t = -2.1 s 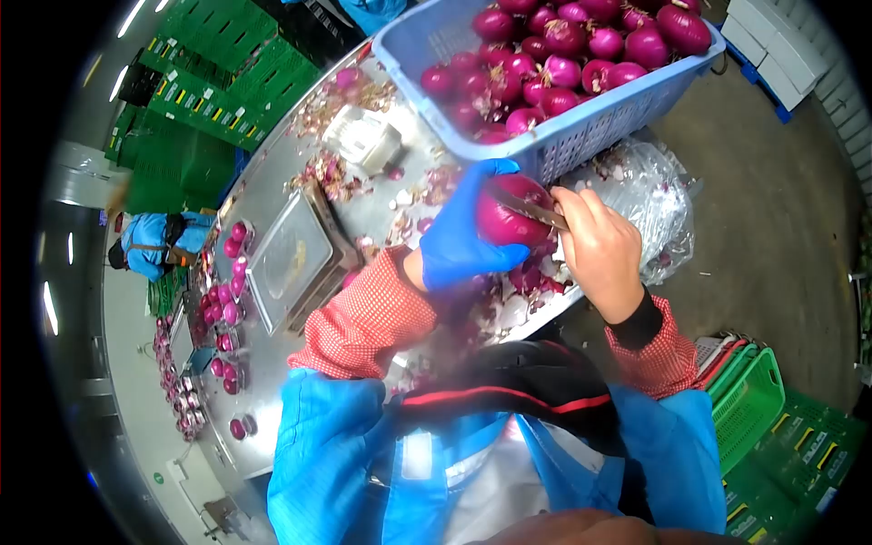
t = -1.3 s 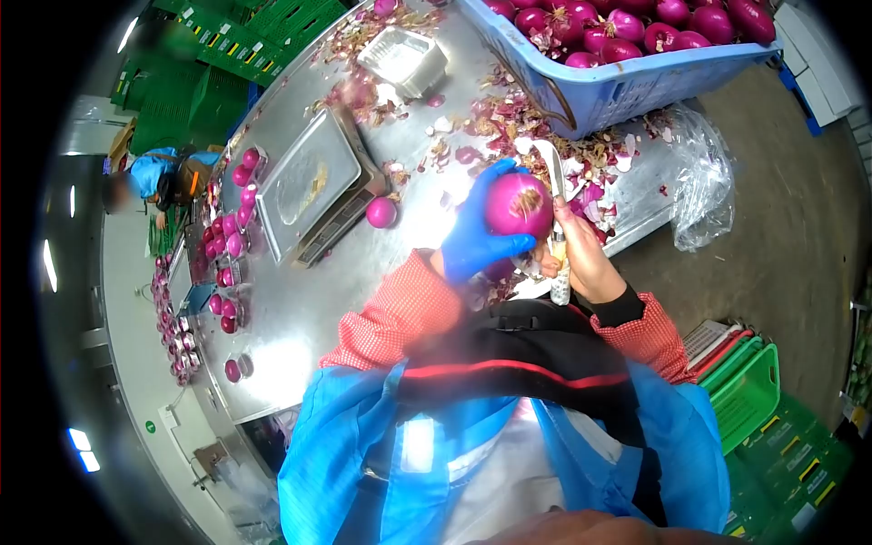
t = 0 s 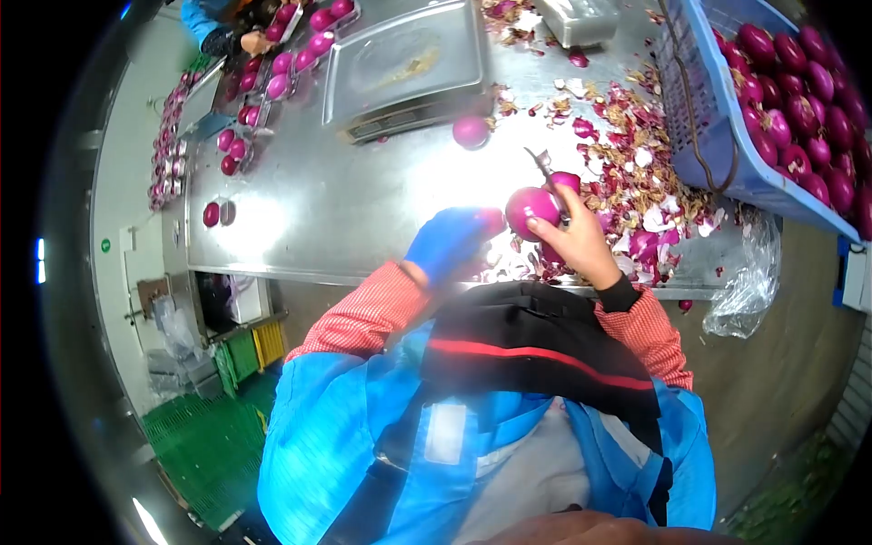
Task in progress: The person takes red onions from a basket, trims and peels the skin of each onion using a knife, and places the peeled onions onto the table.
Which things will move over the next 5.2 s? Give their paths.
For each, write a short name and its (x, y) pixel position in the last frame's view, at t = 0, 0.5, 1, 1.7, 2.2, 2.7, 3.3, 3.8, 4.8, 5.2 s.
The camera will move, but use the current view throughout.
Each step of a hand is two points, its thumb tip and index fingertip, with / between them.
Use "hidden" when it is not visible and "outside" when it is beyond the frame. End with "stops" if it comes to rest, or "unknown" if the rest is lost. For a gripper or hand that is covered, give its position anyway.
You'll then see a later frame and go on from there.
curved paring knife: (552, 184) (512, 191) (446, 182) (519, 168) (623, 194) (614, 210) (624, 228) (648, 241) (699, 259) (710, 268)
bright magenta onion: (531, 213) (497, 213) (329, 162) (286, 99) stops
peeled magenta onion: (485, 222) (452, 223) (315, 196) (292, 111) stops
clear plastic tray: (493, 238) (475, 226) (325, 183) (291, 107) stops
clear plastic tray: hidden hidden hidden outside outside outside (525, 161) hidden hidden hidden
left hand: (488, 252)/(497, 228) (441, 209)/(443, 209) (299, 205)/(305, 202) outside (599, 28)/(595, 18) (613, 23)/(581, 15) (538, 197)/(529, 182) (690, 115)/(704, 86) (791, 132)/(808, 101) (798, 137)/(813, 108)
right hand: (532, 220)/(548, 190) (513, 206)/(520, 204) (444, 202)/(446, 194) (507, 178)/(504, 173) (613, 201)/(607, 192) (605, 212)/(602, 207) (615, 230)/(612, 223) (639, 240)/(644, 231) (695, 260)/(692, 257) (699, 274)/(697, 268)

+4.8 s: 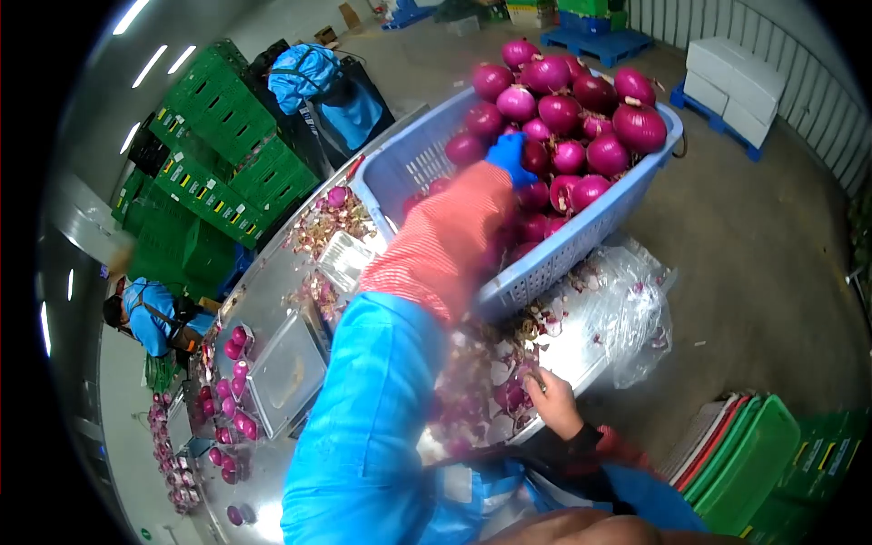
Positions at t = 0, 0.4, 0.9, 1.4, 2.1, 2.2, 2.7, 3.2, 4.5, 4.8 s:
curved paring knife: (534, 375) (560, 363) (573, 345) (505, 370) (497, 380) (487, 373) (473, 392) (457, 418) (461, 413) (470, 413)
dark red onion: (531, 157) (524, 166) (508, 185) (475, 375) (438, 401) (443, 403) (442, 415) (433, 418) (383, 444) (386, 452)
left hand: (534, 181)/(523, 135) (544, 174)/(532, 132) (508, 173)/(520, 167) (459, 362)/(488, 343) (448, 419)/(434, 369) (460, 425)/(437, 371) (452, 432)/(432, 382) (426, 430)/(431, 387) (401, 462)/(382, 428) (395, 454)/(378, 425)
right hand: (528, 380)/(529, 377) (552, 378)/(550, 374) (570, 355)/(564, 354) (527, 375)/(518, 349) (482, 399)/(490, 373) (473, 397)/(477, 371) (460, 410)/(463, 382) (479, 421)/(469, 407) (459, 429)/(462, 414) (464, 421)/(467, 412)

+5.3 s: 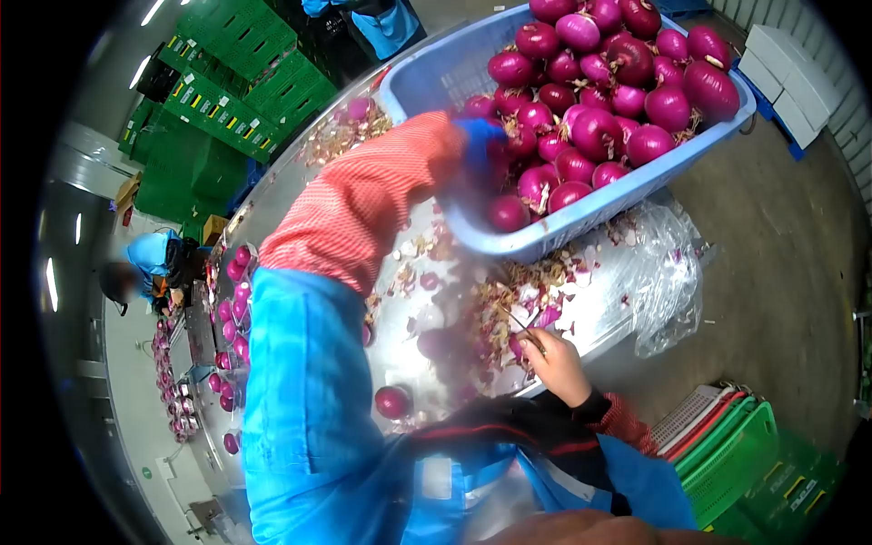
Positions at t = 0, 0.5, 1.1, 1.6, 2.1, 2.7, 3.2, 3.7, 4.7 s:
curved paring knife: (529, 334) (559, 317) (597, 311) (468, 363) (492, 352) (459, 378) (488, 356) (467, 365) hidden
glossy red-purple onion: hidden hidden (501, 140) (481, 316) (487, 321) (475, 342) (473, 346) (478, 346) (240, 383)
left hand: (491, 166)/(504, 137) (512, 169)/(522, 139) (511, 182)/(515, 117) (442, 402)/(456, 335) (402, 370)/(461, 357) (441, 419)/(439, 350) (442, 419)/(439, 348) (455, 407)/(440, 342) (377, 430)/(371, 419)
right hand: (526, 344)/(527, 337) (558, 332)/(557, 327) (588, 324)/(584, 314) (500, 357)/(489, 347) (478, 375)/(477, 349) (485, 371)/(473, 358) (507, 364)/(499, 345) (451, 397)/(457, 387) (393, 388)/(385, 365)

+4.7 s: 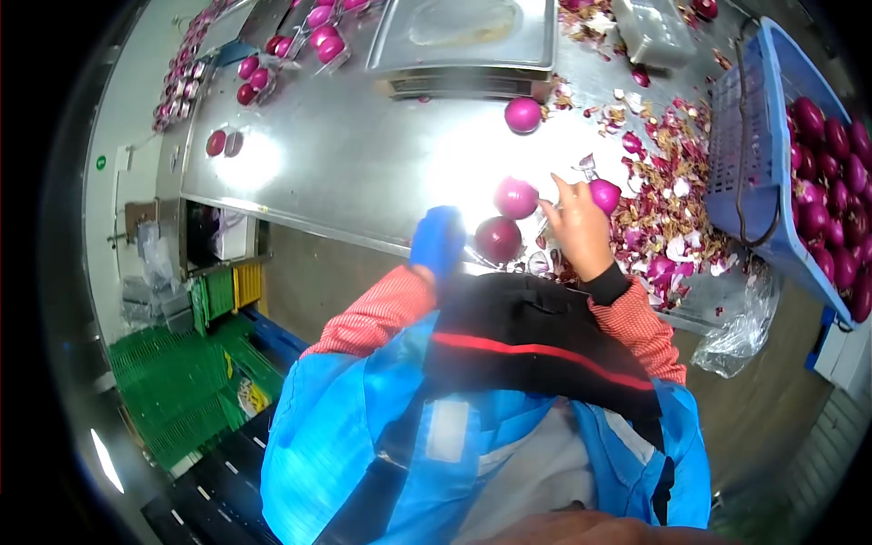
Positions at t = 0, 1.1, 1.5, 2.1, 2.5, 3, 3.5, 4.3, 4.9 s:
curved paring knife: hidden (540, 153) (623, 196) (660, 236) (642, 243) (688, 274) (711, 297) (731, 285) (715, 294)
pink-purple onion: hidden hidden hidden hidden hidden hidden hidden (754, 281) (725, 282)
clear plastic tray: hidden outside (657, 11) (676, 22) (536, 192) hidden hidden hidden hidden
left hand: (466, 230)/(467, 213) (418, 2)/outside (673, 70)/(666, 49) (680, 73)/(658, 57) (535, 249)/(516, 227) (825, 238)/(855, 240) (808, 232)/(823, 222) (732, 233)/(731, 230) (709, 245)/(707, 219)
right hand: (544, 206)/(557, 178) (527, 173)/(524, 170) (608, 209)/(605, 205) (647, 244)/(648, 232) (636, 244)/(632, 240) (679, 278)/(677, 272) (700, 299)/(696, 295) (730, 310)/(750, 293) (706, 299)/(733, 283)

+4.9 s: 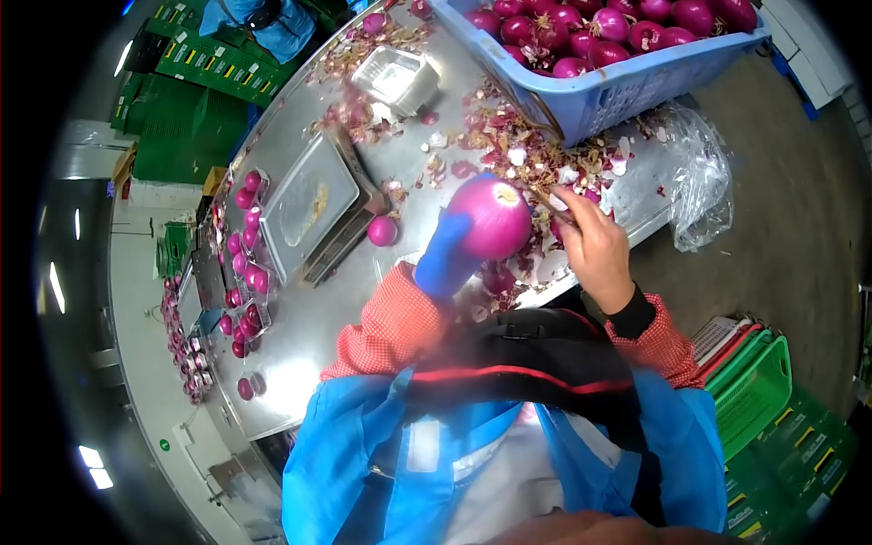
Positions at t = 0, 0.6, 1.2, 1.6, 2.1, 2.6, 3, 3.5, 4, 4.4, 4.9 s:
curved paring knife: (559, 213) (540, 214) (531, 194) (485, 282) (516, 238) (575, 221) (612, 211) (606, 221) (621, 223) (618, 174) (534, 213)
pink-purple onion: (489, 219) (493, 225) (497, 239) (448, 275) (407, 285) stops
large deep red onion: hidden hidden hidden hidden hidden hidden hidden hidden (610, 6) (526, 118) (487, 252)
left hand: (465, 209)/(491, 177) (498, 248)/(488, 185) (516, 270)/(492, 201) (475, 296)/(449, 251) (409, 237)/(392, 206) (598, 62)/(626, 53) (608, 67)/(628, 54) (610, 56)/(624, 36) (613, 10)/outside (510, 114)/(531, 92) (475, 256)/(490, 216)
right hand: (560, 224)/(559, 187) (547, 227)/(547, 211) (514, 227)/(519, 202) (462, 302)/(462, 283) (512, 254)/(513, 230) (583, 215)/(585, 210) (607, 212)/(607, 213) (601, 224)/(601, 222) (617, 235)/(616, 238) (614, 184)/(610, 159) (553, 220)/(540, 204)

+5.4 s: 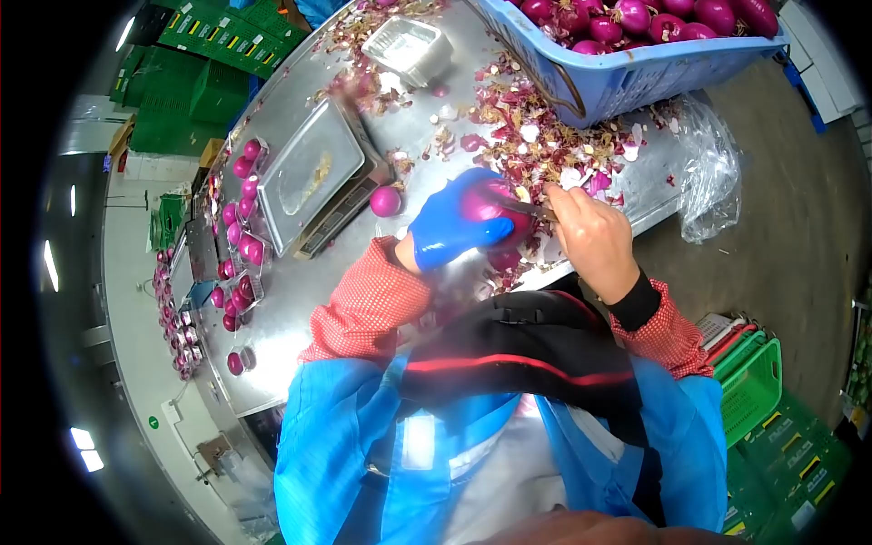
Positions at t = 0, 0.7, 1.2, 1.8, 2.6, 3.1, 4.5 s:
curved paring knife: (529, 208) (552, 193) (530, 225) (545, 198) (556, 187) (456, 203) (394, 252)
pink-purple onion: (412, 255) (412, 255) (412, 255) (412, 255) (412, 255) (401, 275) (262, 284)
large deep red onion: (496, 214) (511, 197) (500, 218) (498, 214) (486, 207) (451, 236) (252, 274)
clear plastic tray: (432, 269) (432, 269) (432, 269) (432, 269) (432, 269) (432, 269) (261, 277)
left hand: (508, 228)/(496, 176) (521, 231)/(497, 157) (482, 210)/(505, 188) (505, 227)/(499, 175) (506, 234)/(474, 175) (424, 284)/(410, 250) (266, 275)/(249, 282)
right hand: (561, 211)/(556, 193) (549, 197)/(534, 215) (554, 222)/(549, 200) (562, 206)/(554, 180) (542, 206)/(552, 184) (452, 243)/(453, 206) (396, 266)/(403, 259)

